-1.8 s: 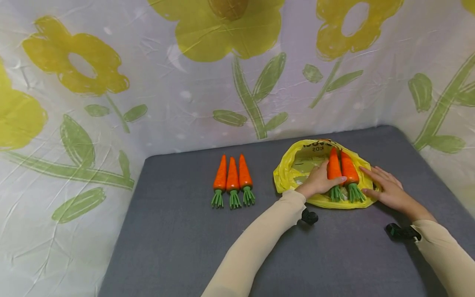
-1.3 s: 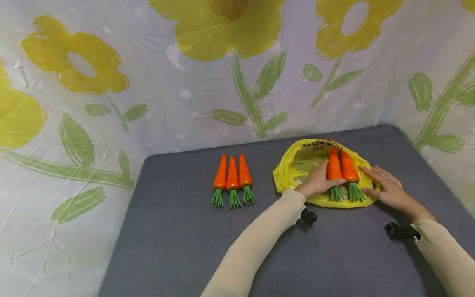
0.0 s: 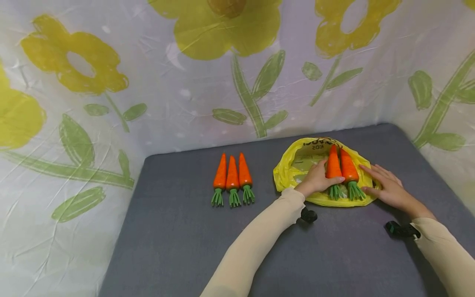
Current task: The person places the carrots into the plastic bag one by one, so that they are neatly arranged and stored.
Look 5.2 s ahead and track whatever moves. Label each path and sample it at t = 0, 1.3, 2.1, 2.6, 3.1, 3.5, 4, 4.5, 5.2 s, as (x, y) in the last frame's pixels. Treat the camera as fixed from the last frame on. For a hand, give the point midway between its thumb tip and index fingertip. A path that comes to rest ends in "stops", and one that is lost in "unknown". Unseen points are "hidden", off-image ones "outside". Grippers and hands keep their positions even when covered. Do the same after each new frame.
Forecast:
left hand: (331, 167) (335, 169) (291, 180) (261, 185) (237, 182) (222, 179) (215, 174) stops

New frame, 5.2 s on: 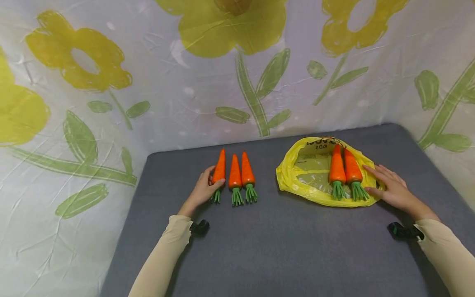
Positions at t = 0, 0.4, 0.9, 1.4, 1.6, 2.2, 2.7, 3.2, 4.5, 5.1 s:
orange toy carrot: (219, 171) (219, 170) (219, 170) (220, 169) (220, 169) (230, 163) (247, 162) (262, 164) (313, 175) (321, 169)
left hand: (216, 172) (216, 171) (216, 171) (216, 169) (216, 170) (225, 163) (243, 164) (260, 165) (310, 174) (321, 167)

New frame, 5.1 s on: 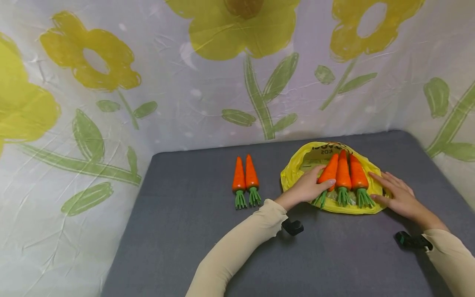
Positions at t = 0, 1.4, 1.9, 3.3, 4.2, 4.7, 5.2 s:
orange toy carrot: (328, 175) (329, 167) (330, 168) (333, 169) (333, 165) (332, 166) (330, 168)

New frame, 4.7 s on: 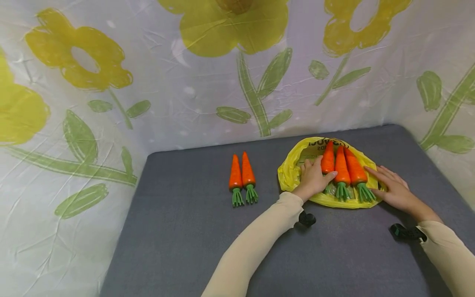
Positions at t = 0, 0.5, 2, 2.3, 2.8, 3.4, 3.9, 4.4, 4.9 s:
left hand: (324, 163) (324, 165) (239, 167) (231, 167) (230, 172) stops

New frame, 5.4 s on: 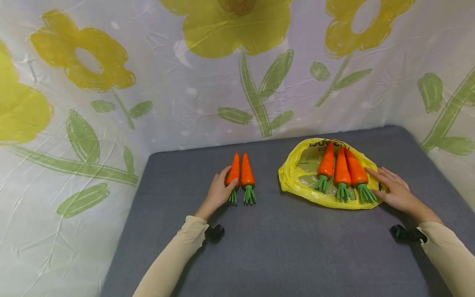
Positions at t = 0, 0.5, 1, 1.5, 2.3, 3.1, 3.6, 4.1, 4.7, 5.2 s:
orange toy carrot: (234, 173) (239, 166) (261, 166) (279, 168) (308, 170) (319, 164) stops
left hand: (230, 171) (235, 165) (257, 166) (275, 169) (304, 171) (315, 164) stops

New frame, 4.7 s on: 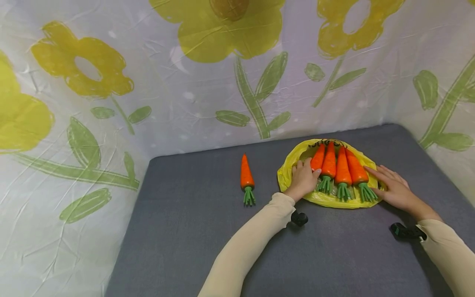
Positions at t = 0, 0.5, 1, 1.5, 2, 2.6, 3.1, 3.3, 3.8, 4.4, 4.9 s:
left hand: (311, 162) (311, 162) (312, 162) (313, 165) (288, 168) (238, 170) (238, 173) (240, 173) stops

